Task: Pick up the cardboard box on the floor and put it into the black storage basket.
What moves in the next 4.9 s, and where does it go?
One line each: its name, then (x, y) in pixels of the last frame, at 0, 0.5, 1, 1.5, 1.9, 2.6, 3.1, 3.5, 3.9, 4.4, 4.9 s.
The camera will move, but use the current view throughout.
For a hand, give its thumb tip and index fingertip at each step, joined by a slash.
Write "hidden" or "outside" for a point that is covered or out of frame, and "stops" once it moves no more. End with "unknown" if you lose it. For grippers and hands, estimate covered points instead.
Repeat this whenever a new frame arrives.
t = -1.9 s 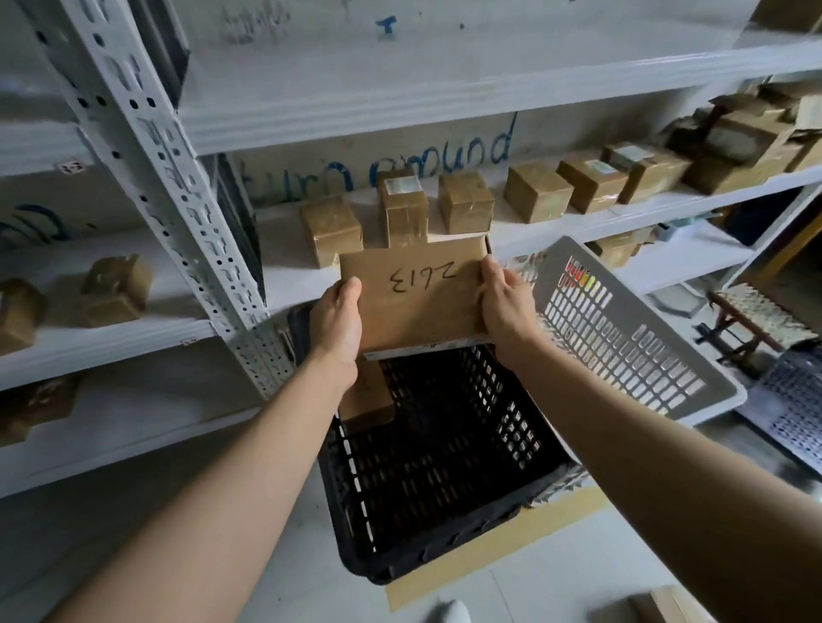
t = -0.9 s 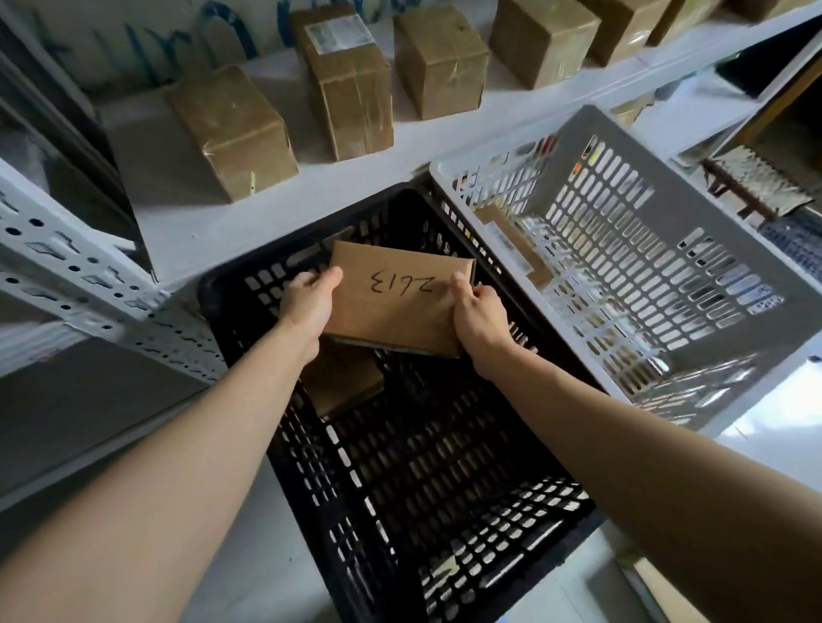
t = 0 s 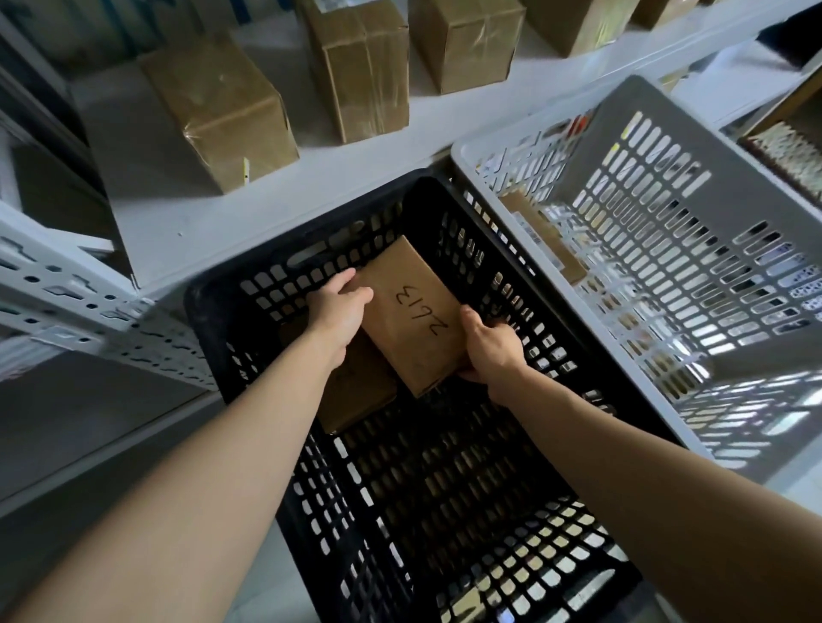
cardboard box marked 2613: (411, 315) (409, 319) (410, 314) (404, 332) (404, 332) (404, 332) hidden hidden hidden hidden hidden
left hand: (368, 288)/(356, 266) (373, 303)/(362, 290) (370, 298)/(367, 291) (334, 274)/(345, 273) (279, 114)/(319, 120) unknown
right hand: (465, 302)/(471, 328) (452, 322)/(448, 332) (452, 309)/(460, 314) (401, 248)/(398, 254) (374, 73)/(348, 92) unknown

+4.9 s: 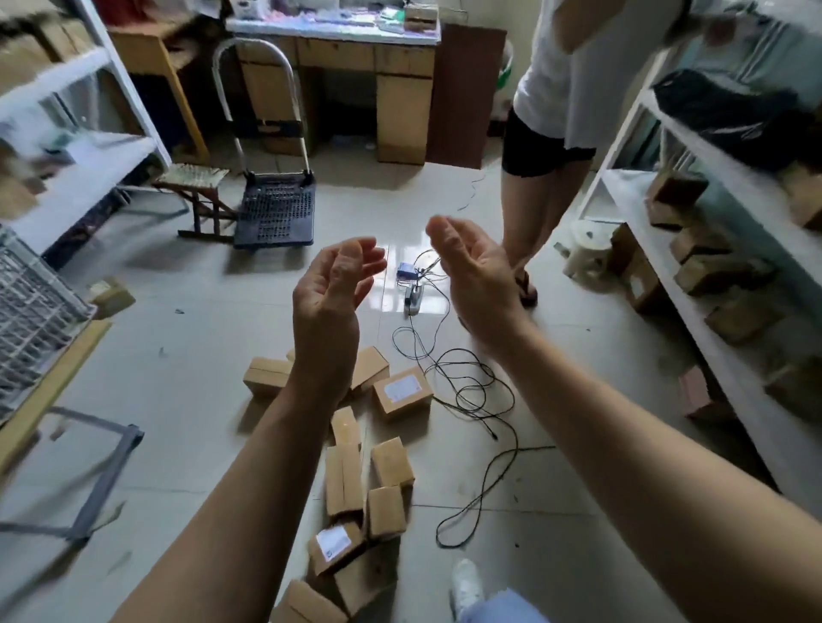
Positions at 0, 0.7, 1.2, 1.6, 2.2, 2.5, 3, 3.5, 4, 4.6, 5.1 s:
cardboard box marked 2615: (403, 393) (403, 393) (403, 393) (403, 393) (404, 389) (405, 388) (403, 366) (398, 326) (368, 282) (298, 296) (171, 350)
left hand: (353, 252)/(379, 245) (362, 260)/(376, 262) (383, 308)/(390, 310) (382, 367)/(385, 370) (388, 379)/(385, 390) (385, 378)/(387, 387) (381, 350)/(384, 362) (355, 301)/(363, 320) (301, 261)/(310, 279) (244, 312)/(234, 311) (81, 386)/(68, 401)
right hand: (430, 224)/(423, 220) (413, 256)/(407, 261) (426, 296)/(424, 300) (419, 353)/(424, 357) (417, 376)/(422, 382) (417, 366)/(421, 374) (420, 344)/(421, 354) (422, 284)/(421, 307) (397, 237)/(402, 253) (325, 227)/(338, 246) (193, 259)/(209, 269)

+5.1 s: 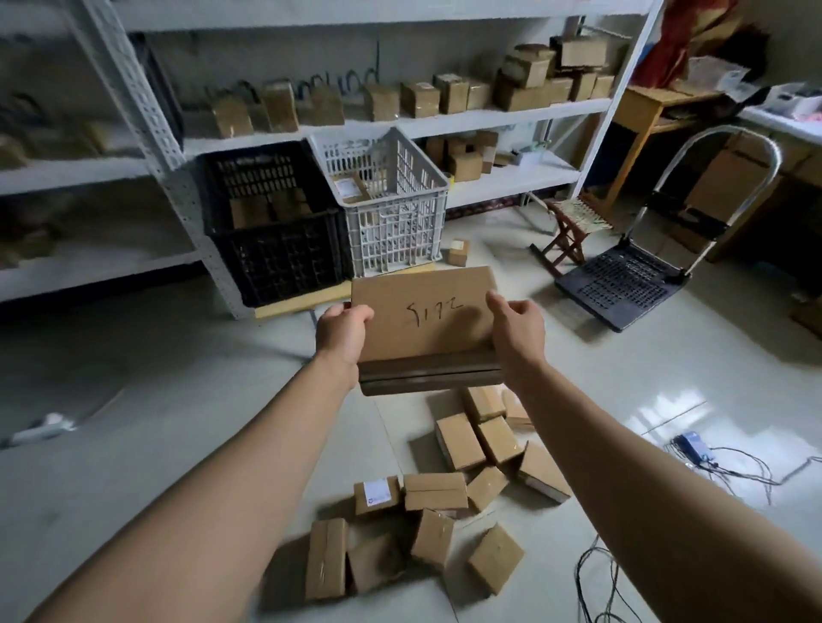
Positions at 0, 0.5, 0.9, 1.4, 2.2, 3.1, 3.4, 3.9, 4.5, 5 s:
cardboard box marked 2615: (426, 329) (85, 260) outside (106, 117) (221, 122) (264, 201) (266, 216) (265, 218) (260, 218) (249, 213)
left hand: (372, 308)/(363, 308) (51, 258)/(68, 264) outside (85, 125)/(90, 129) (202, 135)/(205, 137) (242, 212)/(242, 218) (245, 225)/(246, 230) (243, 233)/(243, 243) (245, 226)/(246, 230) (238, 217)/(238, 231)
right hand: (492, 290)/(496, 303) (185, 223)/(195, 230) (79, 181)/(95, 186) (187, 108)/(199, 118) (271, 119)/(278, 131) (289, 201)/(309, 206) (288, 219)/(309, 227) (286, 226)/(300, 235) (283, 232)/(294, 245) (267, 228)/(269, 239)

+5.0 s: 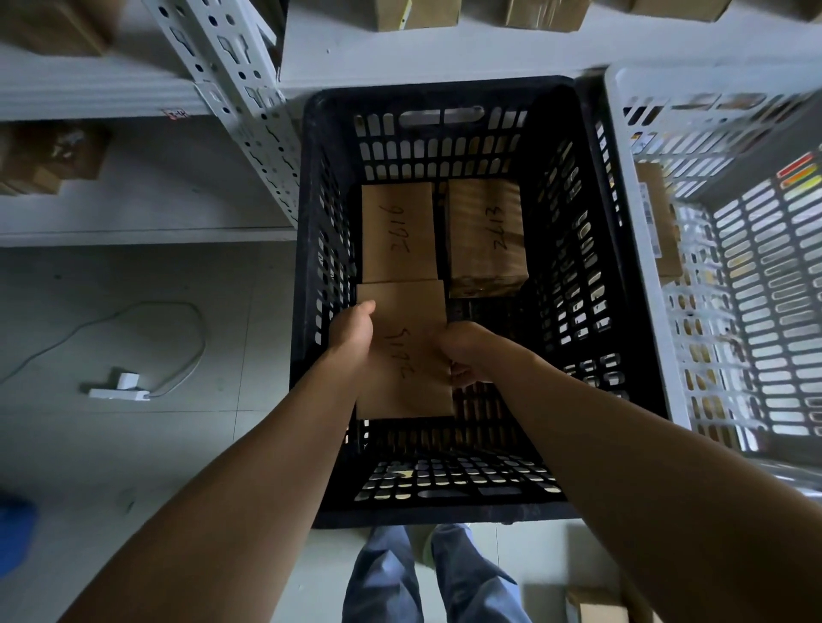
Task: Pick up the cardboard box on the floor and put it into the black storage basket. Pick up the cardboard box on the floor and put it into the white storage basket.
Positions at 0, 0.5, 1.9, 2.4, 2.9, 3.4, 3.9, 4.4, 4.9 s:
left hand: (374, 301)/(367, 314) (379, 223)/(380, 233) unknown
right hand: (430, 339)/(428, 352) (438, 242)/(435, 244) unknown

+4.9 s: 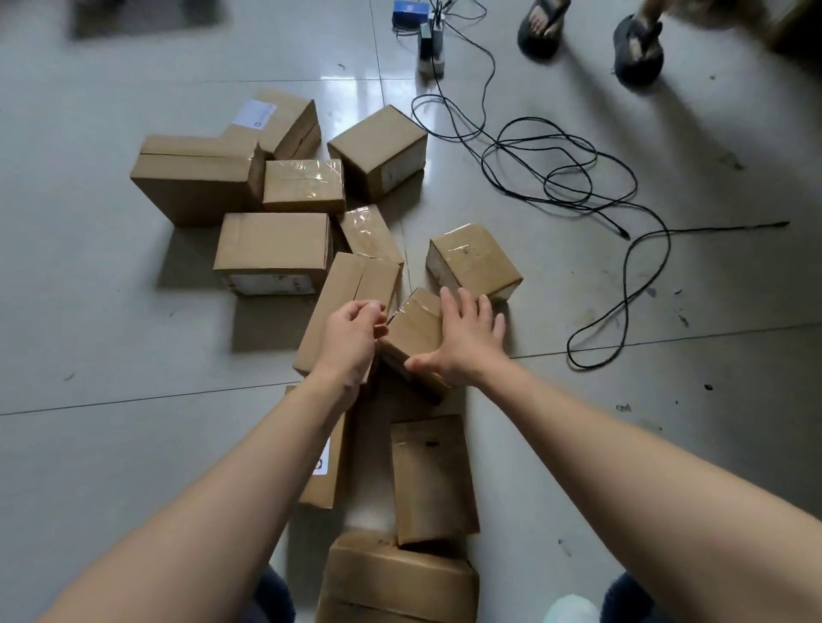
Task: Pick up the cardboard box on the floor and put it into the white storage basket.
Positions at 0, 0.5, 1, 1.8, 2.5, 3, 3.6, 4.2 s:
small cardboard box with white label: (417, 334) (458, 328) (475, 325) (470, 362) (472, 369) (554, 172) hidden hidden
left hand: (375, 302)/(388, 305) (407, 346)/(410, 344) (441, 350)/(448, 344) (422, 327)/(427, 344) (428, 323)/(426, 344) (417, 106)/(404, 150) unknown
right hand: (405, 356)/(446, 283) (465, 326)/(500, 300) (475, 333)/(526, 299) (523, 329)/(516, 347) (518, 330)/(508, 356) (746, 74)/(683, 147) unknown

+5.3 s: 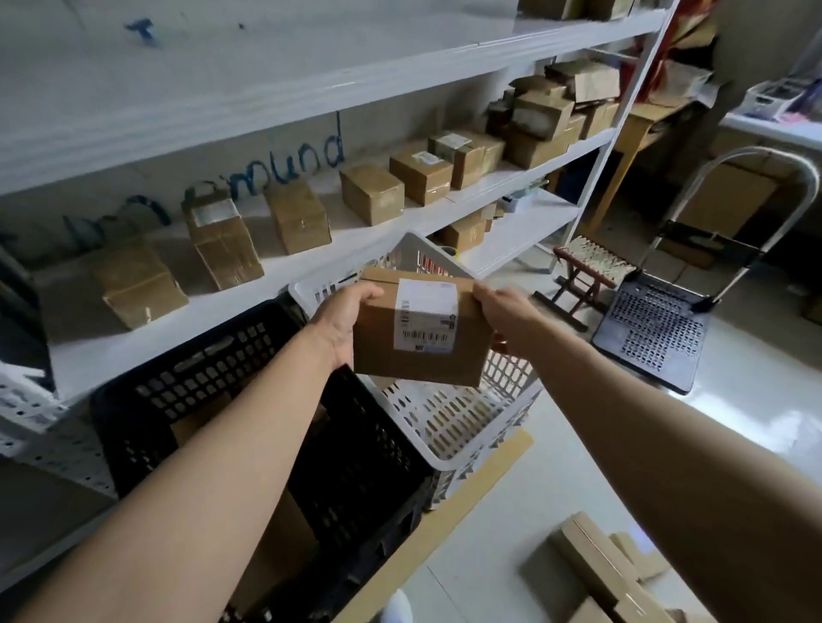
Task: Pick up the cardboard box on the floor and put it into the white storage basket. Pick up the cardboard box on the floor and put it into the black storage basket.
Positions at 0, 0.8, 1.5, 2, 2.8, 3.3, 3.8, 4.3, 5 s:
small cardboard box with white label: (421, 328) (420, 272) (413, 314) (410, 324) stops
left hand: (382, 293)/(384, 302) (401, 237)/(396, 244) (391, 286)/(386, 285) (385, 302)/(383, 297) (355, 238)/(356, 240) (337, 206)/(351, 210) (504, 299)/(538, 310) outside outside
right hand: (478, 281)/(469, 303) (453, 246)/(450, 260) (439, 301)/(436, 310) (428, 321)/(426, 331) (397, 250)/(399, 253) (385, 196)/(371, 220) (608, 323)/(567, 344) unknown

